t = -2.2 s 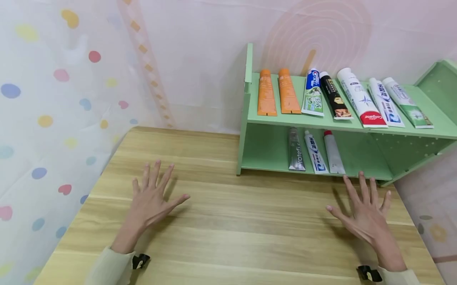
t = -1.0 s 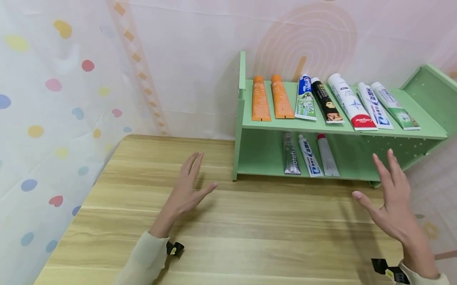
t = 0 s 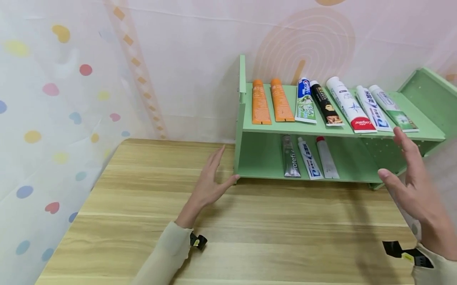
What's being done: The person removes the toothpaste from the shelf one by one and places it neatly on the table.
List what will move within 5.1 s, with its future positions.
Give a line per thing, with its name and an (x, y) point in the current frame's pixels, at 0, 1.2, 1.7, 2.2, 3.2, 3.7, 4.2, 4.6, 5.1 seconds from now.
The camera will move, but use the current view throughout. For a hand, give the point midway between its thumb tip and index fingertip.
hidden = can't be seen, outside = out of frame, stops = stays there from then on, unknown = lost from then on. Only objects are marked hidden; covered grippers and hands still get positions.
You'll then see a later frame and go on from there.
green and white toothpaste tube: (393, 109) (393, 109) (393, 109) (393, 109) (393, 109) (396, 112) (395, 111) (406, 109) (416, 119)
left hand: (222, 159) (227, 147) stops
right hand: (374, 149) (412, 103) (417, 85) (402, 86) (381, 97) (378, 104) (382, 102) (390, 102) (402, 115)

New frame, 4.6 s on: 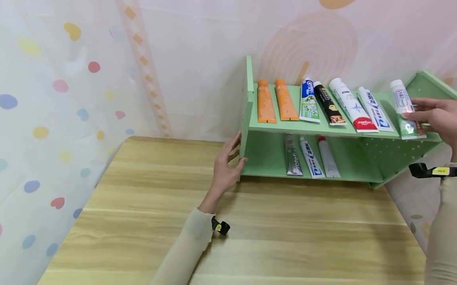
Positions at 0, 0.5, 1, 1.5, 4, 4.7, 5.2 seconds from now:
green and white toothpaste tube: (406, 110) (416, 120) (425, 131) (430, 157) (393, 218) stops
right hand: (391, 103) (402, 116) (413, 129) (416, 154) (379, 215) unknown

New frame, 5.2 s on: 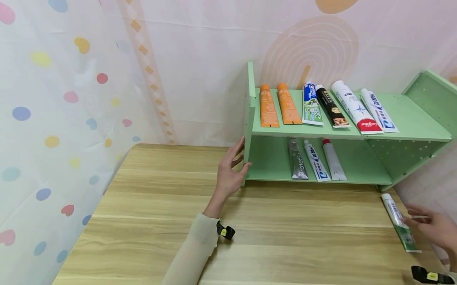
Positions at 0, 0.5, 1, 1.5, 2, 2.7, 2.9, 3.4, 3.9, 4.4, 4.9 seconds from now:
white and blue toothpaste tube: (379, 111) (379, 111) (379, 111) (379, 111) (379, 111) (379, 111) (379, 111) (379, 111) (370, 101) (370, 103) (375, 111)
right hand: (392, 209) (397, 191) (405, 180) (402, 170) (393, 151) (371, 128) (365, 127) (355, 125) (352, 125) (352, 127) (358, 129)

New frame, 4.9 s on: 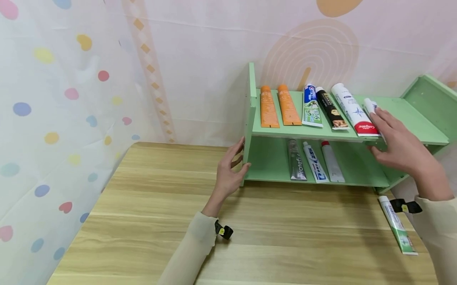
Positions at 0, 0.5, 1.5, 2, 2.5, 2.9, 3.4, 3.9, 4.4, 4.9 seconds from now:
white and blue toothpaste tube: (374, 113) (377, 119) (383, 125) (392, 128) (401, 140) (407, 155) (399, 166) (385, 177) (383, 183) (380, 192)
right hand: (356, 131) (366, 130) (377, 137) (387, 143) (394, 156) (400, 170) (390, 183) (378, 193) (376, 199) (375, 205)

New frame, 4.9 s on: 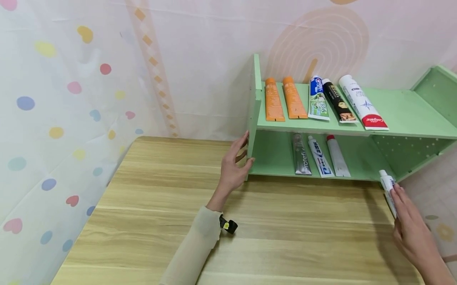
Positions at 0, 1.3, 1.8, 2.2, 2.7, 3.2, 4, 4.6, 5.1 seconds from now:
white and blue toothpaste tube: (388, 188) (382, 204) (383, 210) (384, 216) (385, 219) stops
right hand: (382, 201) (375, 215) (373, 220) (375, 224) (376, 226) (374, 224) (375, 201) (376, 190) (374, 178)

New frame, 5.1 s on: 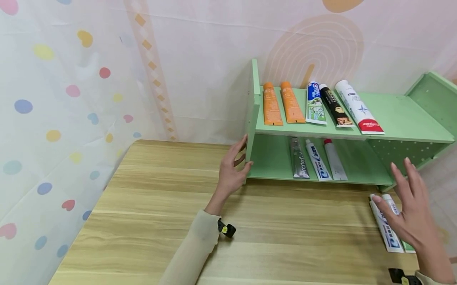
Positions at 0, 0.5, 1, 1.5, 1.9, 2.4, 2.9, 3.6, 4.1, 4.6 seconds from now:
right hand: (371, 181) (375, 170) (376, 155) (369, 136) (356, 124) (346, 116) (338, 118) (334, 115) (335, 123) (336, 129)

